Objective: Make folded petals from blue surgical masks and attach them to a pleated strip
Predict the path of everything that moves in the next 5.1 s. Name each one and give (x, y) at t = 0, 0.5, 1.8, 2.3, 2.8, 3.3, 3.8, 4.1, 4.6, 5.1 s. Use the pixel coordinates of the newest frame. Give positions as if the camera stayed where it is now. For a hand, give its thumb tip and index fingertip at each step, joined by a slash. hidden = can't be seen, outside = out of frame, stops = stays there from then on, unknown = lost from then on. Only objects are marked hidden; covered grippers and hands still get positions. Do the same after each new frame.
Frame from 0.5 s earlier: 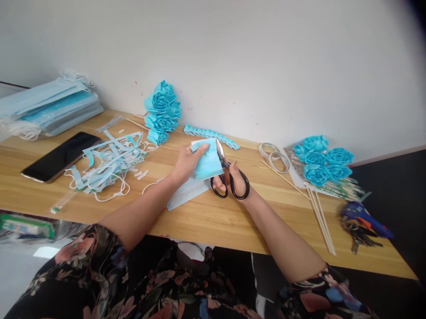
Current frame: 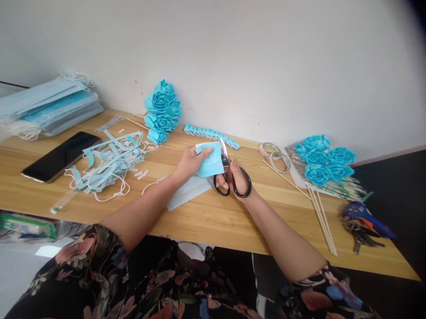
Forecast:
black-handled scissors: (228, 168) (228, 168) (270, 184) (264, 189) (266, 176) stops
pleated blue mask piece: hidden hidden hidden hidden hidden (216, 157) (216, 151) (219, 177) stops
pleated blue mask piece: (210, 159) (210, 159) (204, 156) (206, 156) (210, 165) (217, 159) (242, 143) (247, 140) (209, 154) (217, 155)
left hand: (216, 149)/(210, 155) (214, 148)/(209, 153) (207, 143)/(202, 145) (209, 145)/(204, 147) (217, 150)/(209, 157) (214, 144)/(203, 160) (215, 147)/(206, 166) (217, 150)/(229, 168) (211, 145)/(211, 150) (214, 146)/(216, 154)
right hand: (236, 159)/(214, 160) (233, 160)/(215, 151) (252, 185)/(264, 169) (253, 180)/(253, 161) (216, 153)/(224, 163) (227, 147)/(235, 159) (255, 141)/(252, 150) (260, 142)/(254, 151) (216, 166)/(209, 167) (229, 155)/(228, 157)

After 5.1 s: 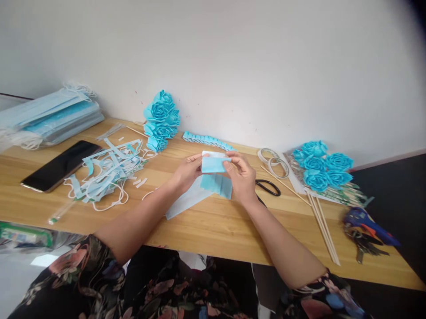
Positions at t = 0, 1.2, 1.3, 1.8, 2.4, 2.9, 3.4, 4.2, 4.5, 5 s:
pleated blue mask piece: (215, 163) (218, 166) (218, 167) (217, 168) (216, 169) (218, 169) (219, 167) (216, 161) (216, 162) (207, 155)
left hand: (212, 155)/(214, 162) (219, 164)/(219, 167) (220, 166)/(220, 168) (217, 162)/(212, 166) (216, 158)/(209, 168) (217, 164)/(213, 166) (216, 166)/(212, 167) (213, 159)/(205, 160) (218, 164)/(212, 162) (210, 155)/(206, 156)
right hand: (226, 162)/(226, 165) (227, 160)/(224, 161) (227, 160)/(225, 164) (225, 162)/(224, 168) (225, 162)/(225, 169) (224, 162)/(224, 169) (217, 170)/(218, 164) (223, 164)/(222, 153) (223, 165)/(221, 154) (250, 166)/(246, 158)

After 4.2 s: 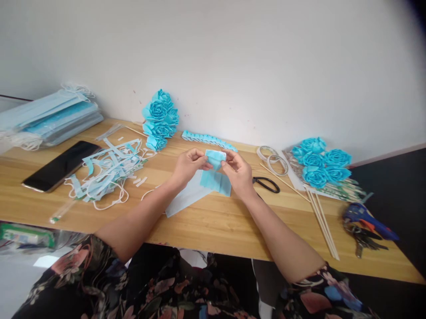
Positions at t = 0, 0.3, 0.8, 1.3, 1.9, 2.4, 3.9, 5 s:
black-handled scissors: (259, 183) (259, 183) (259, 183) (252, 190) (238, 173) (232, 171) (238, 173) (238, 175)
pleated blue mask piece: (215, 159) (215, 160) (206, 153) (201, 150) (198, 146) (199, 147) (207, 151) (208, 154)
left hand: (212, 157)/(204, 158) (217, 161)/(211, 160) (209, 153)/(205, 154) (204, 149)/(202, 151) (198, 147)/(197, 149) (200, 147)/(200, 148) (209, 150)/(207, 154) (211, 153)/(207, 159)
right hand: (222, 162)/(221, 151) (222, 163)/(220, 152) (249, 163)/(245, 155) (254, 192)/(252, 178) (241, 172)/(228, 175) (235, 169)/(221, 171) (235, 166)/(220, 173) (245, 167)/(225, 186)

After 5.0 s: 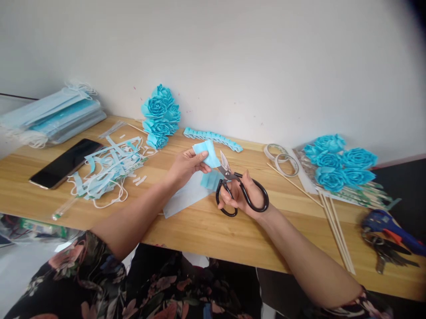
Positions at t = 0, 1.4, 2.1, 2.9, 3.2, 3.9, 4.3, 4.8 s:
black-handled scissors: (234, 182) (236, 180) (234, 181) (236, 181) (237, 180) (236, 180) (238, 180) (249, 172)
pleated blue mask piece: (208, 153) (212, 157) (212, 159) (214, 161) (213, 160) (215, 164) (214, 161) (212, 161)
left hand: (211, 153)/(207, 159) (214, 156)/(211, 161) (214, 155)/(210, 163) (216, 157)/(212, 164) (215, 157)/(209, 164) (220, 161)/(212, 168) (217, 158)/(209, 165) (216, 157)/(208, 164)
right hand: (247, 169)/(225, 189) (239, 169)/(220, 171) (247, 168)/(223, 185) (246, 167)/(225, 180) (246, 168)/(220, 170) (251, 168)/(228, 187) (249, 168)/(223, 175) (256, 159)/(233, 157)

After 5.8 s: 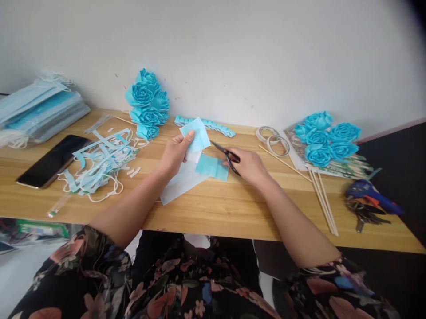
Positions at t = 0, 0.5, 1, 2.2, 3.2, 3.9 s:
black-handled scissors: (228, 155) (253, 145) (268, 141) (266, 158) (263, 155) (263, 155)
pleated blue mask piece: (212, 167) (238, 150) (248, 144) (244, 160) (232, 151) (207, 150)
pleated blue mask piece: (196, 136) (219, 157) (229, 167) stops
pale blue face mask with ear loop: (182, 183) (182, 183) (185, 179) (166, 167) stops
left hand: (197, 129)/(190, 149) (218, 156)/(217, 152) (203, 159)/(207, 153) (222, 152)/(222, 142) (212, 140)/(222, 141) (208, 140)/(209, 141)
right hand: (225, 160)/(223, 150) (243, 148)/(242, 138) (251, 137)/(255, 130) (239, 148)/(236, 137) (233, 156)/(227, 145) (220, 162)/(214, 164)

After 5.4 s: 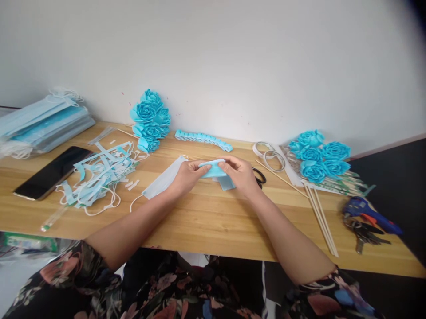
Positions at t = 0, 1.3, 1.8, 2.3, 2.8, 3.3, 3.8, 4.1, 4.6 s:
pleated blue mask piece: (212, 169) (218, 169) (215, 165) (215, 163) (210, 165) (208, 163) stops
left hand: (214, 166)/(215, 169) (215, 169)/(211, 171) (209, 163)/(204, 166) (214, 165)/(208, 164) (213, 164)/(209, 168) (213, 162)/(209, 164) (211, 164)/(207, 167) (207, 164)/(204, 168) (208, 162)/(204, 165)
right hand: (218, 164)/(217, 159) (213, 173)/(213, 159) (222, 166)/(220, 152) (216, 170)/(216, 151) (219, 168)/(217, 150) (219, 168)/(216, 150) (216, 169)/(214, 150) stops

